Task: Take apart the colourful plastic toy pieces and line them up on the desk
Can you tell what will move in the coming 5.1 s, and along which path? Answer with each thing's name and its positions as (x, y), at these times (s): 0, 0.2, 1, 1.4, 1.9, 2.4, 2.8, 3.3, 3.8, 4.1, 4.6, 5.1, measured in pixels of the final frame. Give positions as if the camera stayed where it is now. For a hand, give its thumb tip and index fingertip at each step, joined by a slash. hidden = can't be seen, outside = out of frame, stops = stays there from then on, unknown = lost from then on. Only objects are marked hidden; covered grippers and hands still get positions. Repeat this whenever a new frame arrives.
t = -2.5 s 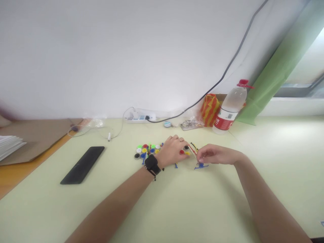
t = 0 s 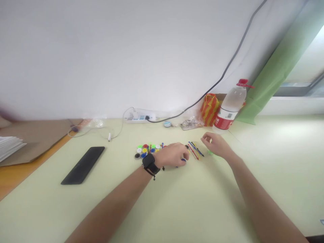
green plastic disc: (209, 153) (206, 151) (190, 142) (192, 146) (189, 148) (189, 160) stops
green plastic arrow stick: (210, 154) (207, 152) (192, 142) (194, 143) (192, 144) (192, 146) hidden hidden hidden hidden hidden hidden
left hand: (186, 165)/(188, 163) (186, 163)/(189, 159) (190, 154)/(190, 143) (191, 148)/(193, 148) (191, 153)/(189, 152) (195, 168)/(192, 165) (190, 161)/(192, 156) (177, 141)/(177, 138) (148, 147)/(150, 139) (153, 156)/(156, 145) (159, 160)/(161, 148) (156, 155)/(153, 143)
right hand: (202, 141)/(204, 142) (208, 150)/(213, 150) (194, 146)/(193, 143) (194, 147)/(190, 145) (196, 146)/(192, 144) (194, 145)/(195, 143) (194, 150)/(189, 146) (193, 150)/(188, 149) (187, 146)/(184, 143) (180, 153)/(177, 144) (174, 156)/(172, 144) (163, 166)/(164, 149)

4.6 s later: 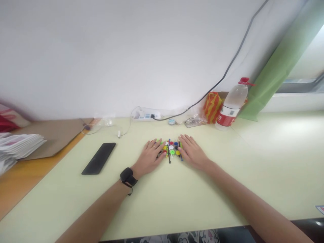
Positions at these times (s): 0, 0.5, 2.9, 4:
left hand: (165, 154)/(167, 143) (162, 150)/(158, 139) unknown
right hand: (179, 151)/(177, 140) (169, 159)/(169, 145) unknown

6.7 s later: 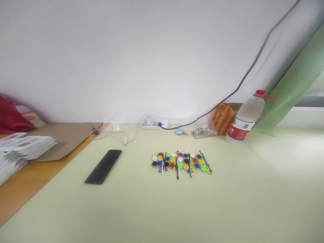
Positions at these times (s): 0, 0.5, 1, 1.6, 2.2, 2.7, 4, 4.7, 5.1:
green plastic disc: (204, 168) (204, 168) (204, 167) (185, 189) (184, 191) (185, 192) (181, 183) stops

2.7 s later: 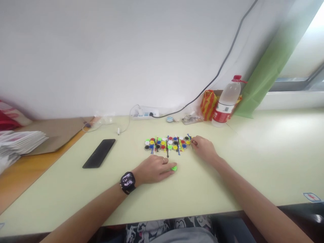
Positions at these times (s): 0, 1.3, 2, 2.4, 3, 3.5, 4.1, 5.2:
green plastic disc: (174, 168) (170, 162) (170, 160) (171, 160) (171, 160) (170, 160) (170, 161) (174, 162)
left hand: (172, 172)/(175, 166) (173, 167)/(173, 161) (174, 165)/(177, 160) (173, 163)/(175, 160) (174, 165)/(176, 159) (171, 165)/(174, 159) (172, 167)/(173, 161) (173, 165)/(174, 162)
right hand: (195, 144)/(192, 145) (184, 149)/(186, 150) (173, 160)/(171, 162) (173, 160)/(174, 162) (177, 161)/(175, 161) (178, 164)/(178, 164) (180, 165)/(180, 165) (179, 154)/(178, 151)

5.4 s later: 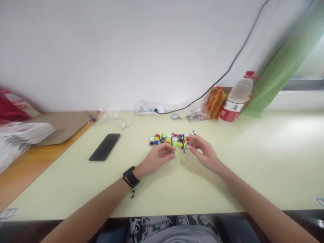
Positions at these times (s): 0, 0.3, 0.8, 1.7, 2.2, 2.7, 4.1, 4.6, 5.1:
green plastic arrow stick: (178, 157) (177, 156) (178, 155) (172, 151) (173, 152) (173, 155) (174, 149) (176, 154) (177, 153)
left hand: (177, 157)/(175, 152) (176, 157)/(174, 152) (175, 155)/(174, 151) (171, 153)/(171, 148) (171, 158)/(169, 150) (172, 160)/(170, 150) (171, 149)/(173, 149) (172, 150)/(174, 151) (176, 159)/(176, 155)
right hand: (189, 147)/(186, 139) (186, 151)/(185, 137) (189, 146)/(196, 158) (189, 145)/(196, 156) (188, 146)/(195, 157) (188, 146)/(194, 157) (185, 152)/(192, 160) (184, 153)/(191, 161) (183, 154)/(186, 156)

